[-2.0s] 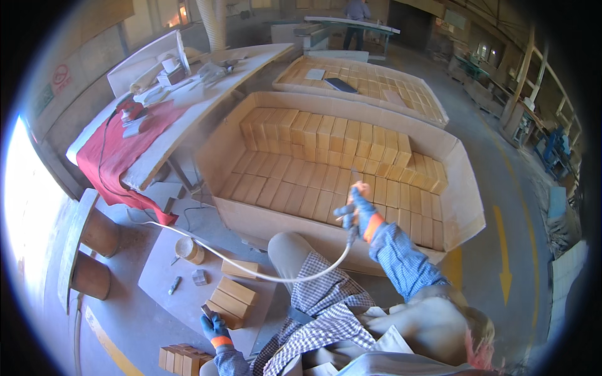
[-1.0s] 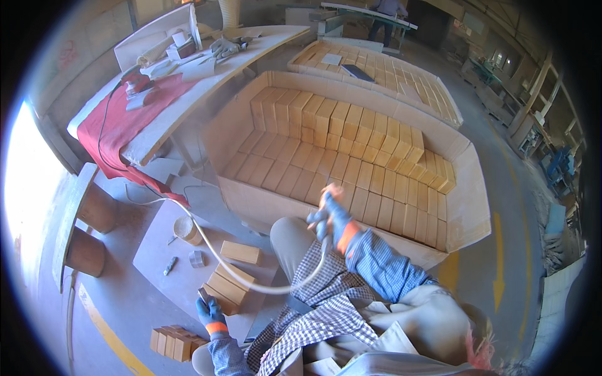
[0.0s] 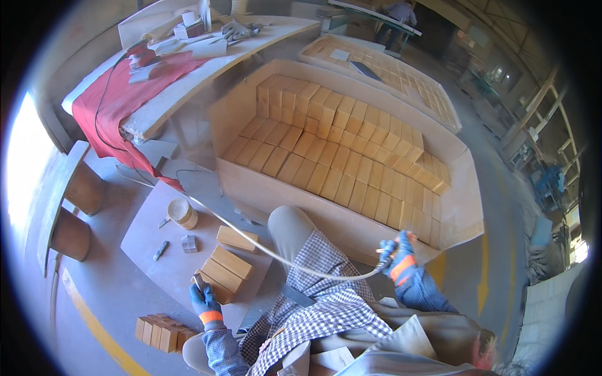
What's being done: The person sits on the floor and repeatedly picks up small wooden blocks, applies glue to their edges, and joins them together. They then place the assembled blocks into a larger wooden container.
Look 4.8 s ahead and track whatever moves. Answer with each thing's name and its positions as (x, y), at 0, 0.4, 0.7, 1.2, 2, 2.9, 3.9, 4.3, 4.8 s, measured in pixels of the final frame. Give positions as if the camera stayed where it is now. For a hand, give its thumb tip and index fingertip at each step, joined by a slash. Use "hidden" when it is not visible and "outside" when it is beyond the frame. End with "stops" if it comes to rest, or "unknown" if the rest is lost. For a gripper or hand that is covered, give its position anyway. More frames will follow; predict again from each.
orange air blow gun with hose: (403, 242) (356, 191) (236, 52) (176, 32) (198, 58) (182, 61) hidden hidden hidden
row of four wooden blocks: (227, 266) (227, 266) (227, 266) (227, 266) (227, 266) (227, 266) (229, 274) (231, 286) (227, 284)
long gray sanding strip: (198, 281) (202, 280) (205, 282) (205, 286) (198, 311) (197, 309) (244, 234) (207, 221) (202, 240)
left hand: (205, 284)/(204, 286) (210, 286)/(207, 287) (215, 287)/(210, 287) (218, 290)/(212, 287) (212, 315)/(204, 310) (211, 312)/(201, 308) (246, 300)/(212, 299) (246, 309)/(208, 311) (240, 305)/(209, 307)
right hand: (400, 228)/(391, 241) (354, 186)/(345, 201) (223, 70)/(224, 79) (159, 51)/(169, 52) (189, 55)/(198, 59) (178, 61)/(191, 52) (240, 242)/(245, 240) (210, 224)/(212, 216) (242, 246)/(237, 251)

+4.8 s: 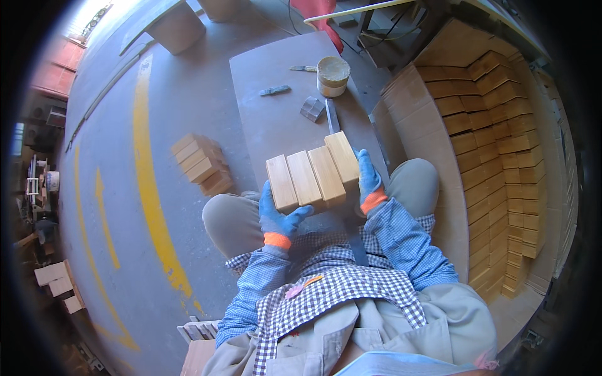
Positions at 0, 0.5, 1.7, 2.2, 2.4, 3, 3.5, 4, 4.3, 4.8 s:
row of four wooden blocks: (313, 175) (307, 177) (309, 182) (302, 170) (300, 170) (301, 172) (308, 184) (308, 184) (308, 184) (303, 178)
left hand: (307, 207)/(275, 180) (303, 207)/(267, 184) (302, 209)/(278, 186) (283, 197)/(259, 179) (286, 201)/(259, 183) (287, 200)/(259, 183) (296, 212)/(269, 191) (276, 195)/(271, 185) (288, 203)/(266, 183) (295, 211)/(262, 187)
right hand: (360, 156)/(348, 154) (347, 165)/(343, 152) (334, 203)/(346, 161) (331, 174)/(340, 146) (329, 178)/(340, 143) (330, 182)/(341, 147) (334, 200)/(343, 160) (345, 165)/(338, 164) (337, 184)/(335, 159) (331, 195)/(336, 150)

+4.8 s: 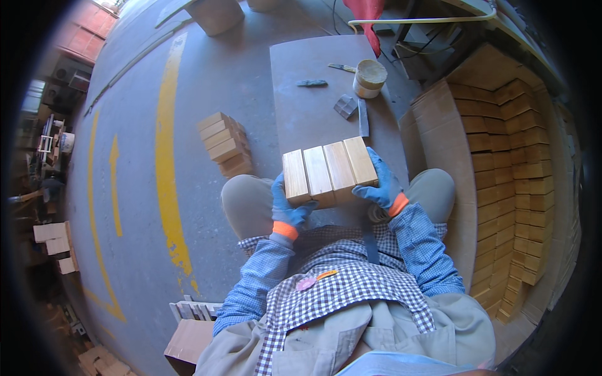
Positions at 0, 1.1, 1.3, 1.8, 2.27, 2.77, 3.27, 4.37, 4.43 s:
row of four wooden blocks: (328, 171) (327, 170) (327, 170) (330, 170) (329, 171) (337, 177) (346, 181) (316, 187) (316, 187)
left hand: (316, 202)/(287, 173) (317, 201)/(288, 173) (317, 201)/(288, 172) (319, 200)/(290, 171) (307, 185)/(287, 171) (305, 178)/(286, 167) (311, 179)/(292, 169) (278, 133)/(270, 129) (278, 132)/(269, 129)
right hand: (354, 190)/(364, 149) (355, 190)/(365, 148) (356, 189)/(366, 148) (357, 193)/(368, 151) (362, 182)/(372, 151) (333, 82)/(332, 76) (340, 67)/(342, 66) (390, 119)/(389, 129) (389, 122)/(388, 131)

